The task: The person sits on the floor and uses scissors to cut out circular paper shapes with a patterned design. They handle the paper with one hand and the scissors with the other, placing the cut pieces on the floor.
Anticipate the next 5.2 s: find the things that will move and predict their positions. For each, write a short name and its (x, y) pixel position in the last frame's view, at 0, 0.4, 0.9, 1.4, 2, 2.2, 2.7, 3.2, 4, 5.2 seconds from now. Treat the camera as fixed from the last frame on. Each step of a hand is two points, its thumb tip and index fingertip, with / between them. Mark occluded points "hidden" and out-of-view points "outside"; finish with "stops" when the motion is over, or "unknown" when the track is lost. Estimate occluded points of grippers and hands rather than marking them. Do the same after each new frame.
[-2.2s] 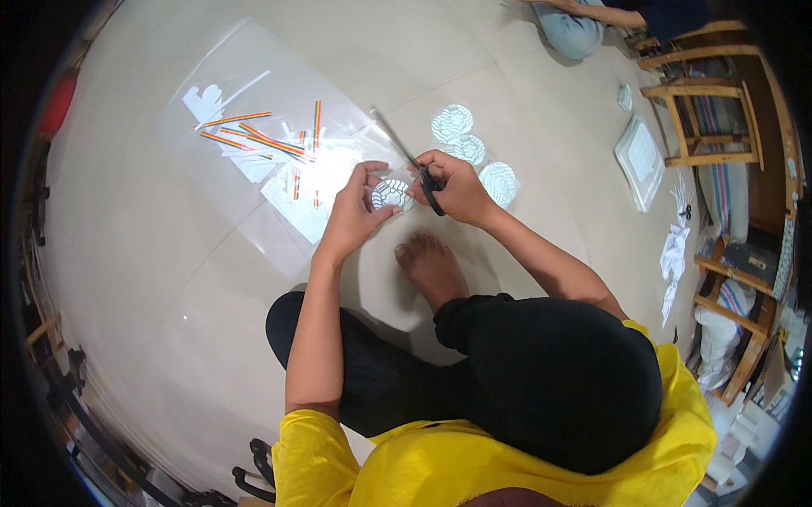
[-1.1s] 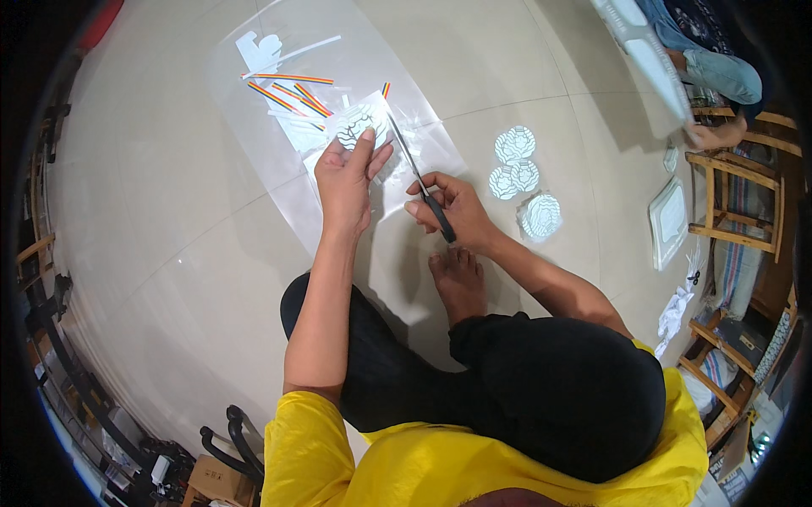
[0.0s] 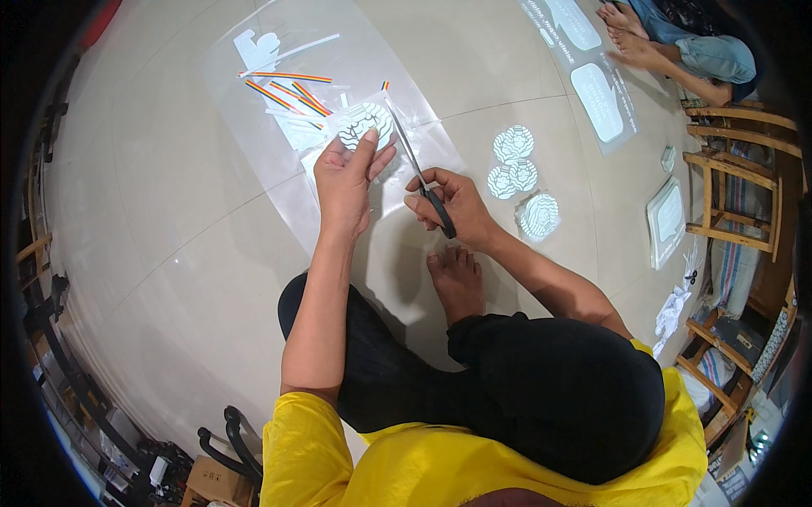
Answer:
black-handled scissors: (420, 181) (422, 182) (421, 181) (417, 173) (413, 160) (442, 133) (452, 141) (436, 198) (432, 199) (434, 191)
round patterned cutout: (364, 125) (365, 127) (366, 128) (367, 129) (365, 134) (384, 144) (402, 152) (380, 136) (383, 139) (390, 142)
left hand: (372, 133)/(373, 123) (374, 134)/(372, 123) (374, 133)/(375, 124) (375, 136)/(376, 126) (374, 140)/(374, 131) (393, 148)/(390, 137) (398, 149)/(393, 140) (387, 142)/(385, 132) (390, 143)/(385, 130) (396, 145)/(393, 130)
right hand: (408, 201)/(410, 193) (408, 201)/(411, 193) (409, 200)/(411, 196) (401, 191)/(407, 186) (399, 178)/(405, 177) (421, 145)/(425, 136) (428, 160)/(435, 139) (421, 217)/(425, 199) (419, 217)/(422, 208) (417, 208)/(421, 200)

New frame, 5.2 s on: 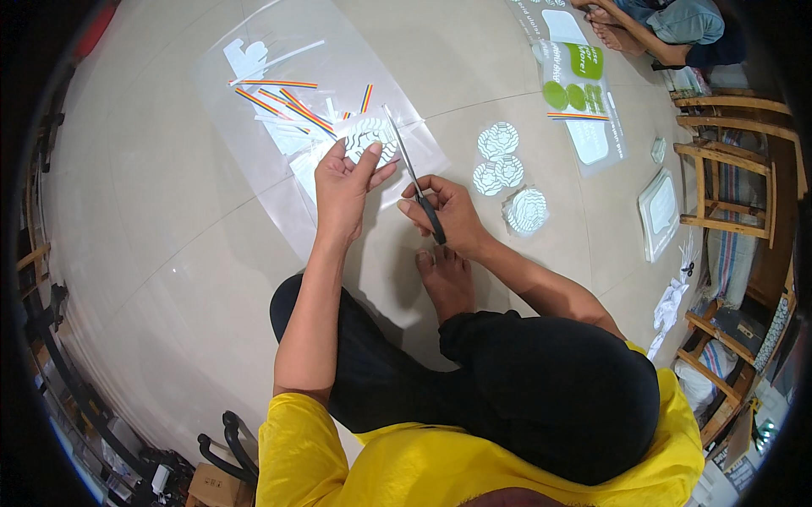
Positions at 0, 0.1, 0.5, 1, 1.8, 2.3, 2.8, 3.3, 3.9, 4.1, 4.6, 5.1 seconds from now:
black-handled scissors: (417, 189) (417, 189) (415, 182) (413, 175) (418, 157) (432, 136) (429, 173) (418, 196) (418, 191) (417, 191) (417, 192) (415, 181)
round patterned cutout: (373, 142) (373, 142) (373, 143) (374, 144) (371, 145) (390, 158) (365, 142) stops
right hand: (401, 206)/(406, 199) (401, 206)/(406, 201) (399, 200)/(405, 194) (396, 190)/(403, 186) (401, 172)/(405, 167) (411, 159)/(418, 139) (410, 188)/(417, 175) (406, 213)/(407, 205) (405, 209)/(406, 201) (403, 208)/(405, 201) (403, 210)/(406, 205) (400, 198)/(404, 194)

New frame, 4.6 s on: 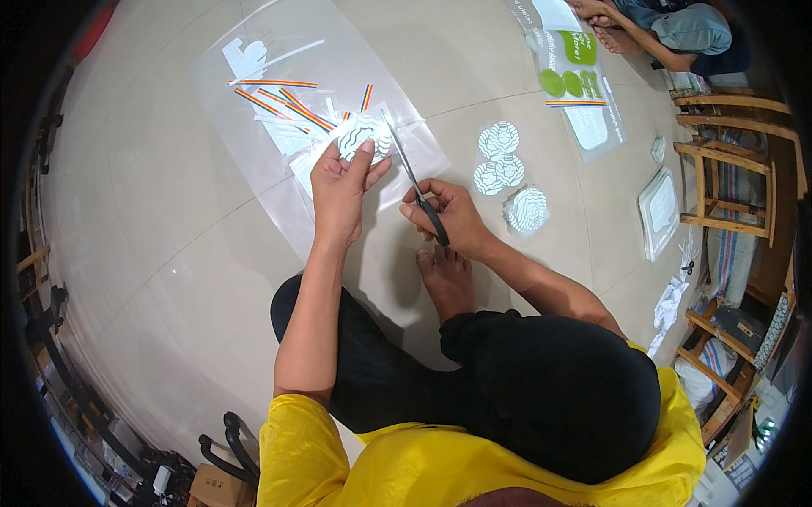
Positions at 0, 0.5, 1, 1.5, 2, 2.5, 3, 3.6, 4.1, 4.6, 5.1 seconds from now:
black-handled scissors: (417, 191) (415, 180) (411, 172) (409, 161) (428, 133) (424, 145) (419, 205) (415, 198) (414, 196) (412, 190) (429, 170)
round patterned cutout: (364, 138) (367, 140) (369, 143) (372, 146) (380, 160) (376, 148) (360, 142) (361, 142) (361, 144) (366, 146) (370, 148)
left hand: (370, 142)/(368, 128) (373, 143)/(373, 132) (375, 146)/(375, 134) (378, 149)/(377, 135) (385, 159)/(380, 148) (385, 154)/(382, 143) (372, 147)/(365, 134) (375, 148)/(360, 133) (376, 150)/(363, 133) (380, 152)/(371, 136) (372, 148)/(375, 138)
right hand: (403, 210)/(407, 205) (400, 198)/(404, 194) (395, 188)/(402, 184) (394, 176)/(399, 175) (406, 152)/(411, 136) (400, 165)/(409, 142) (407, 223)/(407, 211) (403, 218)/(405, 209) (401, 215)/(404, 208) (399, 207)/(402, 201) (409, 185)/(415, 175)

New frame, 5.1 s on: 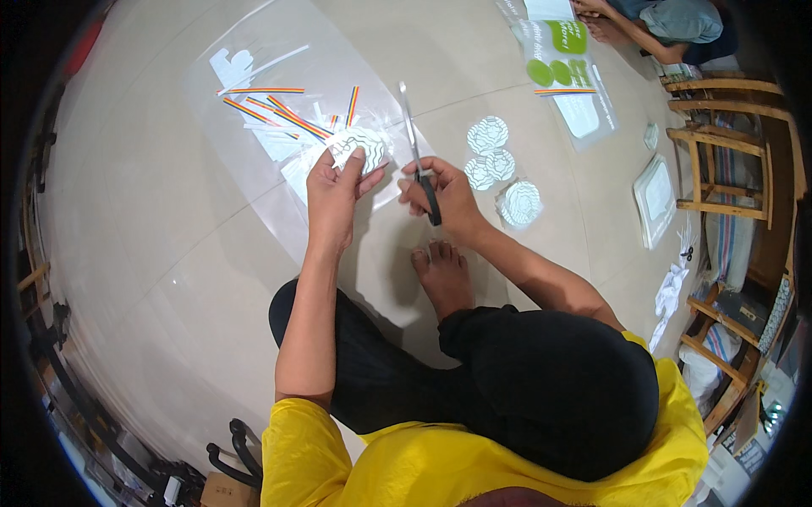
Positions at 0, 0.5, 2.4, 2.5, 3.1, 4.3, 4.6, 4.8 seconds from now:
black-handled scissors: (419, 169) (472, 146) (453, 161) (451, 164) (447, 129) (448, 184) (445, 186) (438, 189)
round patterned cutout: (358, 150) (421, 162) (525, 204) stops
sheet with two patterned circles: (483, 156) (483, 156) (445, 180) (444, 181) (396, 147) (387, 270) (373, 295) (373, 295)
clear sheet with patterned circles: (500, 161) (500, 161) (500, 161) (500, 161) (500, 161) (446, 194) (443, 197) (434, 200)
left hand: (360, 150)/(363, 140) (396, 164)/(409, 164) (416, 193)/(412, 182) (416, 194)/(412, 182) (382, 149)/(377, 141) (385, 259)/(368, 242) (393, 227)/(371, 215) (428, 220)/(415, 203)
right hand: (399, 184)/(405, 175) (448, 162)/(455, 143) (458, 191)/(467, 167) (457, 195)/(466, 170) (426, 169)/(441, 134) (446, 208)/(465, 184) (449, 207)/(457, 188) (442, 210)/(451, 186)

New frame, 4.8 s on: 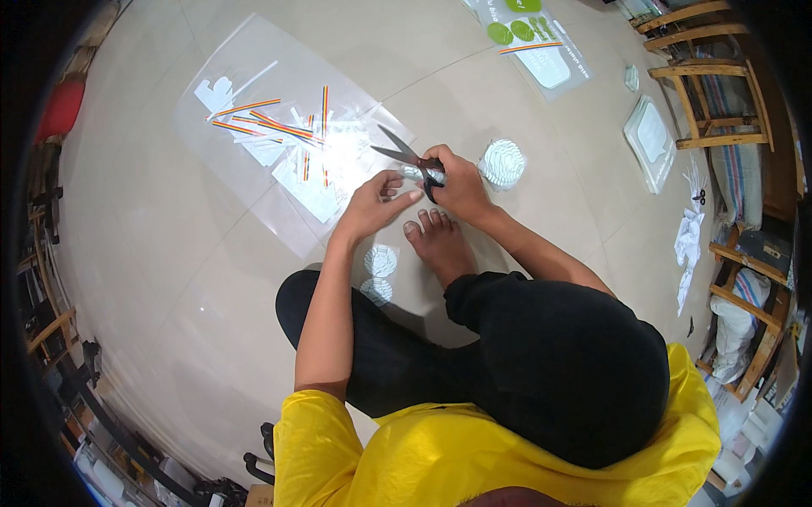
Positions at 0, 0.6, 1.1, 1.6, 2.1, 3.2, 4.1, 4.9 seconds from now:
black-handled scissors: (419, 162) (435, 127) (422, 154) (400, 196) (382, 204) (362, 154) (430, 234) (428, 232)
clear sheet with patterned circles: (419, 175) (379, 143) (378, 181) (370, 248) (361, 254) (383, 209) (372, 198) (373, 200)
round patterned cutout: hidden hidden hidden hidden hidden (410, 185) (404, 168) (405, 169)
left hand: (412, 192)/(401, 180) (360, 152)/(355, 160) (363, 183)/(351, 195) (362, 247)/(354, 244) (356, 253)/(349, 251) (376, 215)/(387, 205) (373, 199)/(379, 190) (375, 201)/(382, 194)
right hand: (426, 182)/(429, 157) (413, 150)/(424, 128) (406, 178)/(415, 156) (390, 223)/(395, 201) (380, 233)/(385, 210) (379, 184)/(366, 164) (429, 256)/(426, 245) (422, 252)/(420, 242)

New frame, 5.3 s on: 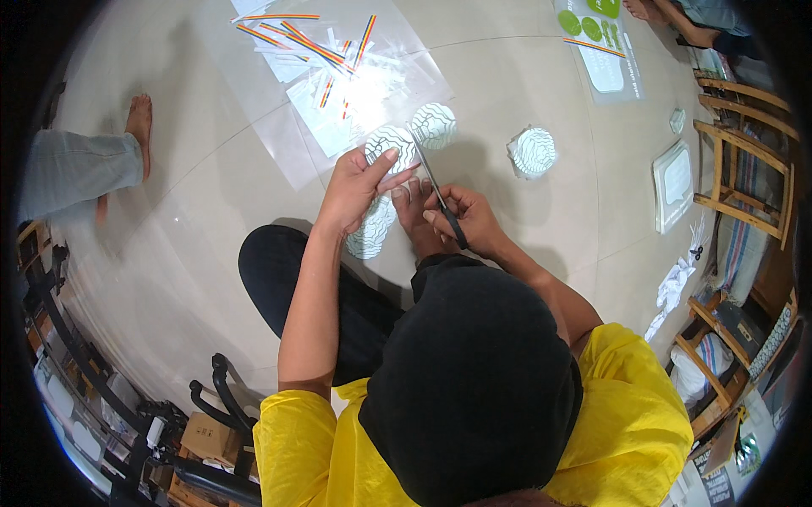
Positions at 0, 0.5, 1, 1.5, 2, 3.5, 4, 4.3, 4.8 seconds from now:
black-handled scissors: (439, 199) (436, 191) (436, 187) (434, 185) (435, 187) (394, 154) stops
clear sheet with patterned circles: (393, 147) (398, 153) (400, 158) (402, 165) (403, 166) (336, 118) stops
round patterned cutout: (433, 125) (438, 133) (443, 138) (439, 145) (433, 151) (429, 144) stops
left hand: (395, 150)/(404, 145) (401, 156)/(408, 153) (404, 160)/(412, 167) (407, 168)/(414, 173) (408, 169)/(414, 176) (345, 123)/(345, 117) stops
right hand: (428, 215)/(429, 209) (425, 211)/(428, 206) (425, 207)/(427, 203) (423, 204)/(425, 201) (423, 205)/(427, 205) (382, 174)/(384, 165) (379, 179)/(381, 170) stops

